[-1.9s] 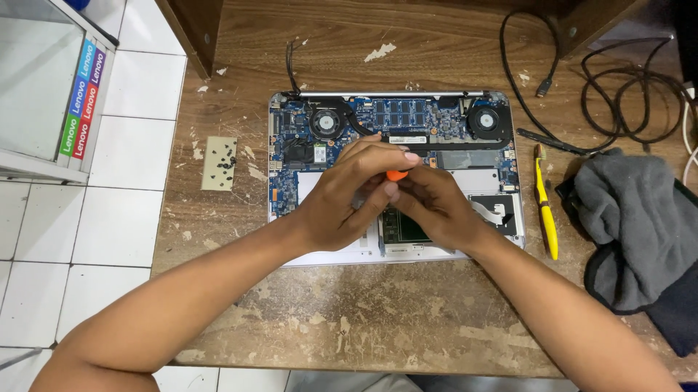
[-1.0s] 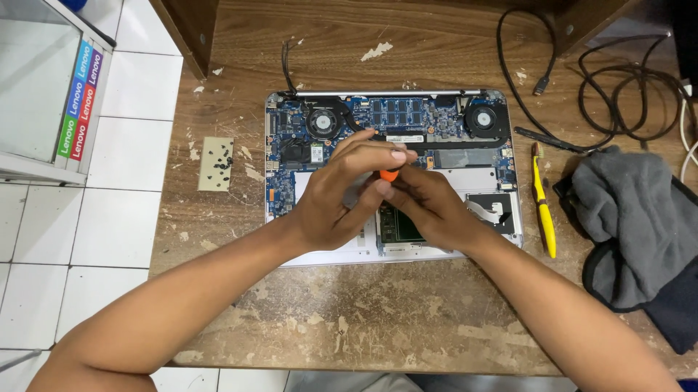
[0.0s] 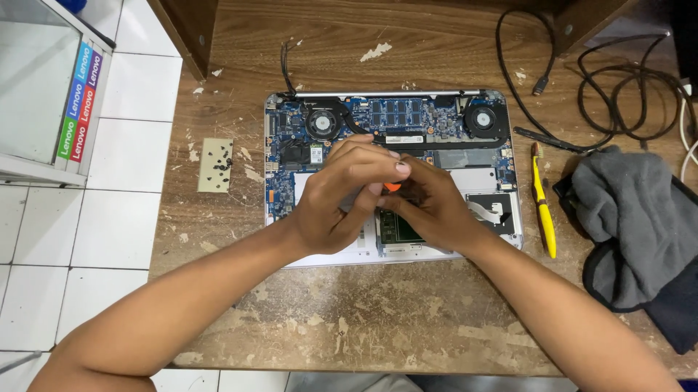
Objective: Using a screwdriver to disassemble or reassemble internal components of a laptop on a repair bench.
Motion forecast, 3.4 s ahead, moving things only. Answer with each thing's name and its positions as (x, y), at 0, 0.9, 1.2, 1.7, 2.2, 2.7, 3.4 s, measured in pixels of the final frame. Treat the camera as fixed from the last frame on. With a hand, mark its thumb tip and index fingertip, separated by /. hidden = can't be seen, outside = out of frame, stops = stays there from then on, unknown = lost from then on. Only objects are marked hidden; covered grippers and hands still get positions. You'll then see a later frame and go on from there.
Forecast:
left hand: (377, 183)/(405, 170) (397, 190)/(403, 168) (387, 194)/(401, 164) (393, 195)/(405, 161) (393, 192)/(410, 159) (396, 193)/(409, 162) (401, 198)/(403, 177)
right hand: (384, 197)/(380, 181) (378, 201)/(366, 184) (385, 189)/(367, 184) (386, 191)/(368, 182) (390, 188)/(369, 187) (388, 188)/(365, 184) (382, 202)/(375, 182)

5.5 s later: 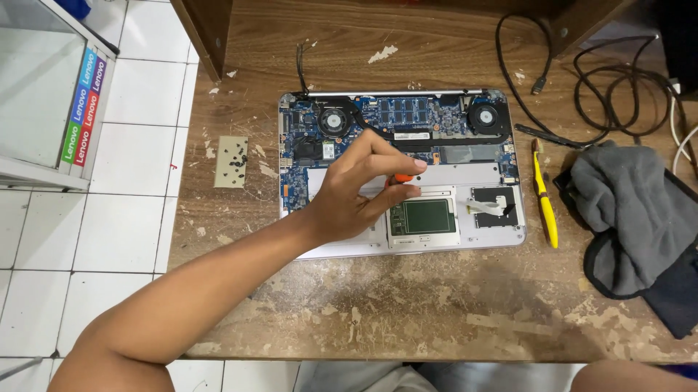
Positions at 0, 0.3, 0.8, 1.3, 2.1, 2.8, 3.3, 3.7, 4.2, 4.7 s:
orange and black screwdriver: (400, 179) (403, 174) (406, 179) (409, 177) (410, 166) stops
left hand: (418, 191)/(423, 167) (388, 184)/(417, 160) (394, 189)/(423, 163) (402, 191)/(429, 161) (405, 186)/(428, 145) (408, 186)/(430, 144) (404, 186)/(423, 142) (406, 188)/(427, 142) stops
right hand: outside (408, 197)/(439, 180) (389, 189)/(407, 178) (391, 189)/(404, 177) (399, 183)/(393, 174) (404, 184)/(388, 169) (401, 184)/(383, 170) (396, 191)/(389, 163) (401, 184)/(394, 164) (398, 186)/(396, 163)

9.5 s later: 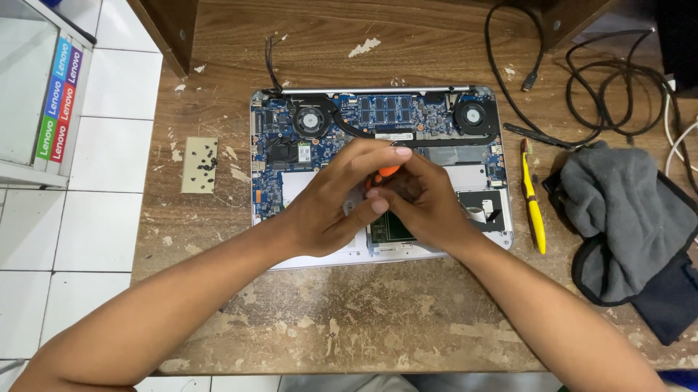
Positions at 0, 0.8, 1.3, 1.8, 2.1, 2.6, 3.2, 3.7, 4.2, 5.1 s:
right hand: (377, 191)/(372, 174) (380, 190)/(368, 173) (372, 193)/(370, 169) (378, 189)/(370, 174) (377, 188)/(372, 170) (375, 197)/(363, 182) (376, 190)/(367, 172) (375, 193)/(369, 171) (378, 197)/(366, 187) (375, 198)/(364, 172)

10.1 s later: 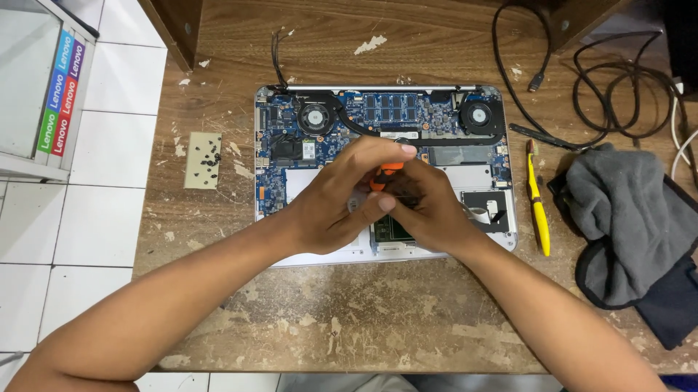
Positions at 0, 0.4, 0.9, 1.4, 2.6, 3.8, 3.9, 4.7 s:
orange and black screwdriver: (390, 169) (391, 170) (389, 169) (389, 167) (386, 182) (391, 179) stops
left hand: (391, 198)/(413, 148) (391, 203)/(412, 150) (389, 200)/(411, 148) (387, 196)/(407, 144) (397, 193)/(406, 171) (393, 193)/(407, 166) stops
right hand: (381, 197)/(370, 175) (388, 189)/(368, 181) (385, 187)/(368, 182) (384, 188)/(368, 176) (470, 140)/(469, 142) (454, 171)/(452, 170) stops

